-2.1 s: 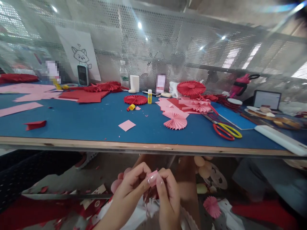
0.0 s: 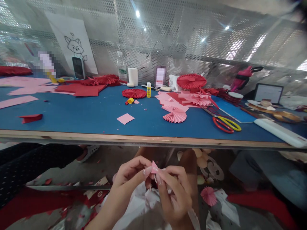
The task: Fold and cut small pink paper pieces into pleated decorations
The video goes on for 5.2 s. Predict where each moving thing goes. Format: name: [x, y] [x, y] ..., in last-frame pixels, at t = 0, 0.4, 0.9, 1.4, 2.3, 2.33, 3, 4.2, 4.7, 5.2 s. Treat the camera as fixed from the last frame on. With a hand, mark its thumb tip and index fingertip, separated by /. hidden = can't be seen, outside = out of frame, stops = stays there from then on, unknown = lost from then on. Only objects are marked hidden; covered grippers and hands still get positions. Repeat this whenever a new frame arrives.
small folded pink paper piece: [154, 168] [157, 168] [155, 178] [153, 181] [153, 177] [153, 177] [152, 177] [156, 172] [153, 176] [151, 175]
left hand: [153, 168]/[154, 175] [156, 170]/[156, 173] [155, 177]/[152, 184] [154, 174]/[145, 192] [154, 170]/[144, 189] [154, 170]/[144, 189] [154, 170]/[143, 189] [161, 164]/[149, 183] [157, 168]/[146, 186] [155, 168]/[144, 188]
right hand: [161, 181]/[156, 172] [165, 177]/[159, 169] [157, 177]/[152, 191] [152, 181]/[151, 194] [152, 179]/[150, 192] [152, 179]/[150, 192] [152, 178]/[150, 192] [157, 176]/[151, 191] [153, 178]/[150, 193] [152, 179]/[148, 194]

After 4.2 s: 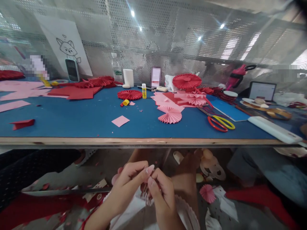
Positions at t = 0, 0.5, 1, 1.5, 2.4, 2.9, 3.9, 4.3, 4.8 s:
small folded pink paper piece: [150, 174] [146, 178] [145, 178] [143, 181] [149, 175] [144, 183] [128, 151] [115, 133] [126, 123]
left hand: [154, 167]/[143, 185] [150, 171]/[140, 189] [148, 171]/[138, 191] [145, 173]/[136, 191] [150, 174]/[142, 190] [145, 174]/[137, 193] [124, 147]/[122, 160] [116, 130]/[112, 138] [127, 119]/[124, 126]
right hand: [150, 179]/[145, 194] [147, 181]/[144, 196] [145, 182]/[142, 197] [142, 184]/[138, 198] [152, 176]/[149, 191] [146, 183]/[143, 197] [134, 140]/[131, 150] [140, 130]/[135, 121] [128, 123]/[127, 123]

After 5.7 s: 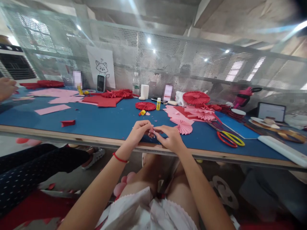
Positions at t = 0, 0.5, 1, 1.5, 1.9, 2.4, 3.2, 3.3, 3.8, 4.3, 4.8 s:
left hand: [155, 123]/[154, 128] [154, 125]/[152, 132] [161, 132]/[158, 137] [159, 129]/[153, 137] [156, 127]/[153, 133] [155, 129]/[155, 131] [155, 127]/[153, 131] [155, 127]/[153, 132] [154, 127]/[154, 129] stops
right hand: [156, 133]/[152, 131] [155, 134]/[151, 132] [159, 128]/[159, 132] [158, 126]/[162, 132] [156, 130]/[156, 129] stops

